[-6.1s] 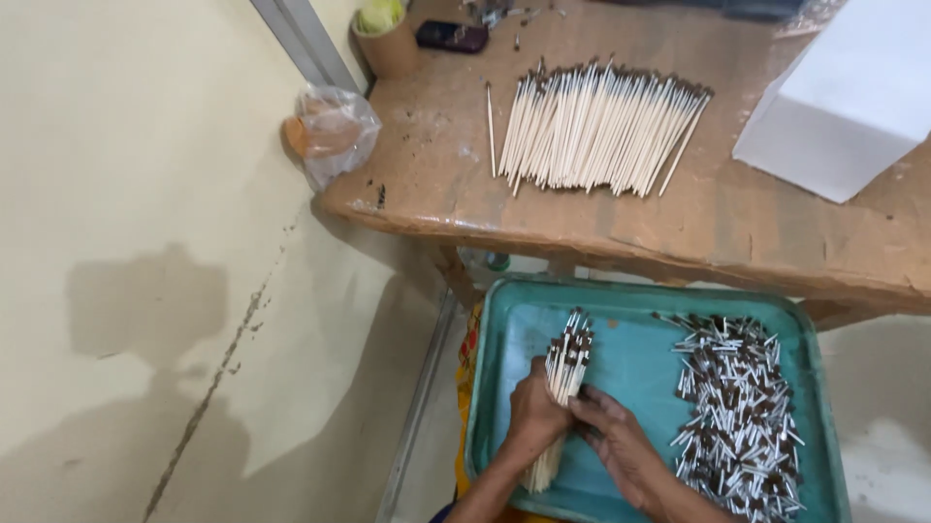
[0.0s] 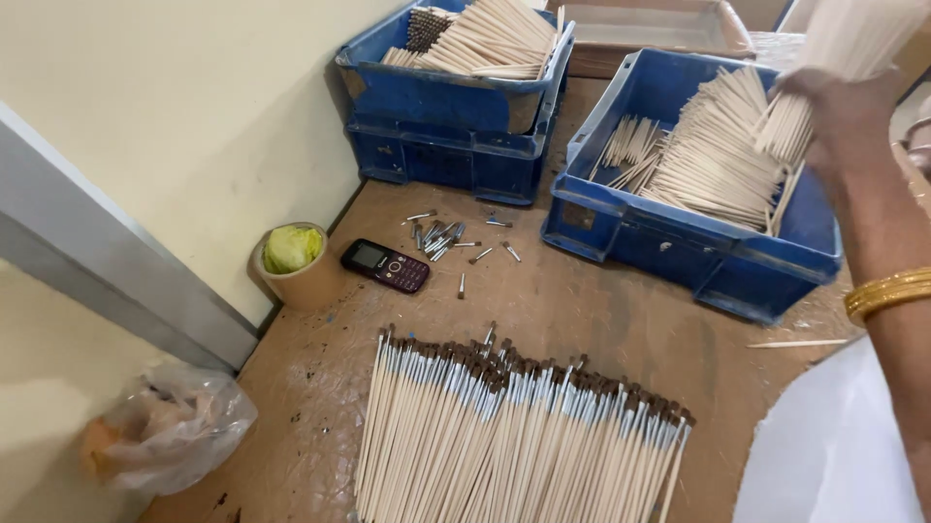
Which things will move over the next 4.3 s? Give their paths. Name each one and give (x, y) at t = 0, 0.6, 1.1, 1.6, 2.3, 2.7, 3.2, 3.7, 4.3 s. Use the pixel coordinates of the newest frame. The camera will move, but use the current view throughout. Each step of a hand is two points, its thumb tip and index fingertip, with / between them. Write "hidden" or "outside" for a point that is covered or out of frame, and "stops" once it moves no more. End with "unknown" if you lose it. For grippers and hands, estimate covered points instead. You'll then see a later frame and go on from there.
bundle of plain wooden sticks: (829, 65) outside outside outside outside outside outside outside outside
right hand: (786, 83)/(799, 74) outside outside outside outside outside outside outside outside

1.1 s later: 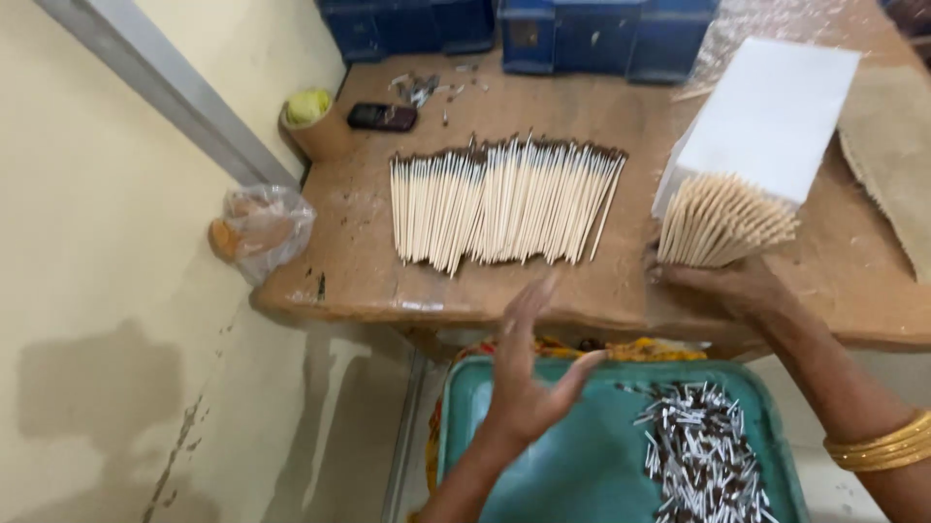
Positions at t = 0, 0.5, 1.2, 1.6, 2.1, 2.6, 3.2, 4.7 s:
bundle of plain wooden sticks: (716, 232) (682, 257) (622, 254) (716, 356) (739, 251) (742, 237) (882, 218) (789, 47)
white cardboard box: (759, 128) (759, 128) (759, 128) (759, 128) (759, 128) (759, 128) (759, 128) (578, 120)
left hand: (593, 357)/(544, 281) (731, 287)/(711, 206) (646, 228)/(628, 195) (687, 329)/(749, 315) (726, 306)/(715, 248) (710, 280)/(695, 201) (805, 214)/(697, 124) (593, 188)/(587, 178)
right hand: (665, 274)/(657, 238) (669, 290)/(648, 253) (643, 325)/(673, 227) (673, 299)/(690, 261) (686, 269)/(703, 258) (692, 212)/(714, 210) (881, 174)/(908, 183) (766, 22)/(785, 26)

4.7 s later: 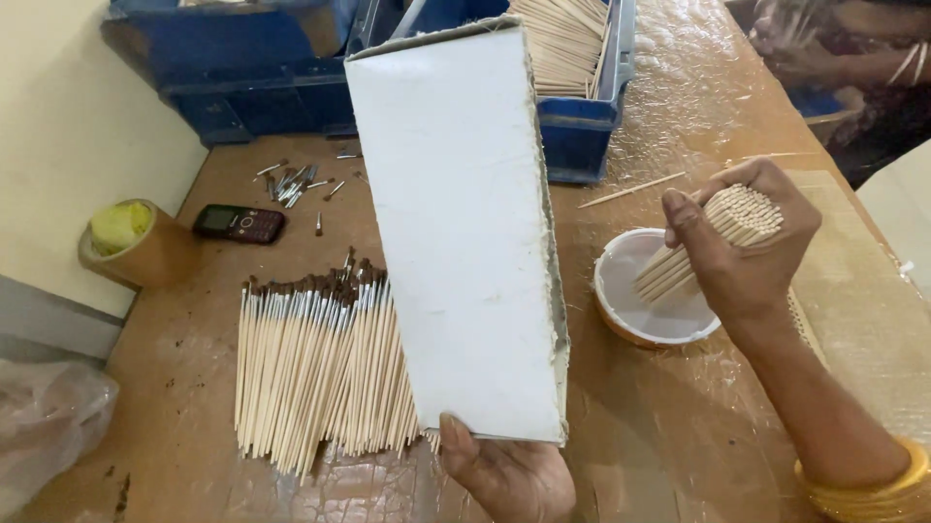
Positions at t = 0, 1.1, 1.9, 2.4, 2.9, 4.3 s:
bundle of plain wooden sticks: (710, 241) (708, 247) outside outside outside outside
white cardboard box: (463, 240) (471, 244) (635, 316) (660, 340) stops
left hand: (445, 430)/(452, 377) (454, 430)/(458, 371) (688, 514)/(604, 409) outside outside outside
right hand: (675, 197)/(702, 206) (667, 203)/(696, 207) (919, 256)/outside outside outside outside

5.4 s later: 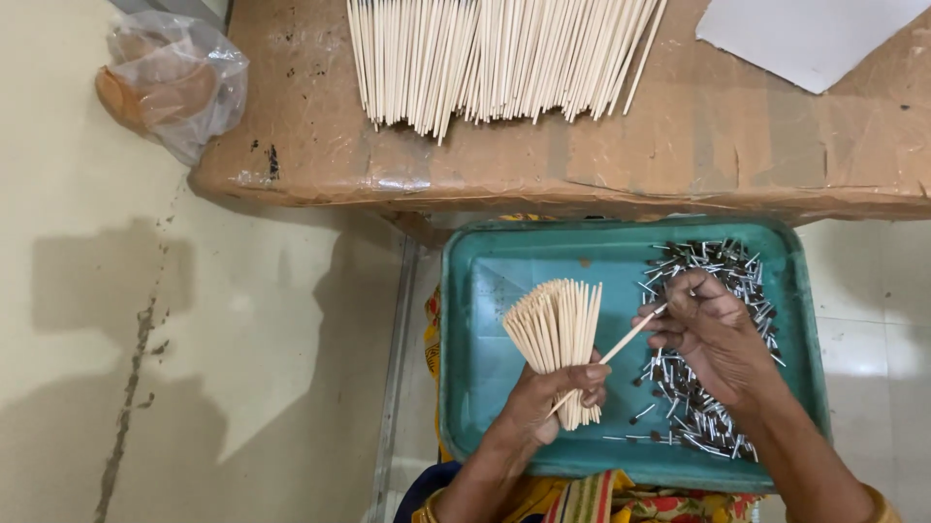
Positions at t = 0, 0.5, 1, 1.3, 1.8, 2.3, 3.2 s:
bundle of plain wooden sticks: (561, 349) (615, 408) (523, 350) (529, 340) (512, 334) (543, 357) (584, 401)
single wooden brush handle: (611, 353) (618, 360) (620, 378) (620, 378) (620, 378) (620, 378) hidden
single wooden brush handle: hidden hidden hidden (560, 337) (562, 322) (589, 360) (607, 358)
left hand: (595, 372)/(594, 357) (611, 404)/(596, 372) (561, 366)/(548, 345) (562, 356)/(554, 334) (554, 344)/(546, 336) (575, 369)/(580, 361) (594, 406)/(576, 368)
right hand: (679, 295)/(673, 294) (645, 332)/(649, 339) (659, 287)/(648, 268) (659, 293)/(652, 279) (620, 263)/(618, 256) (660, 294)/(649, 290) (640, 336)/(628, 337)

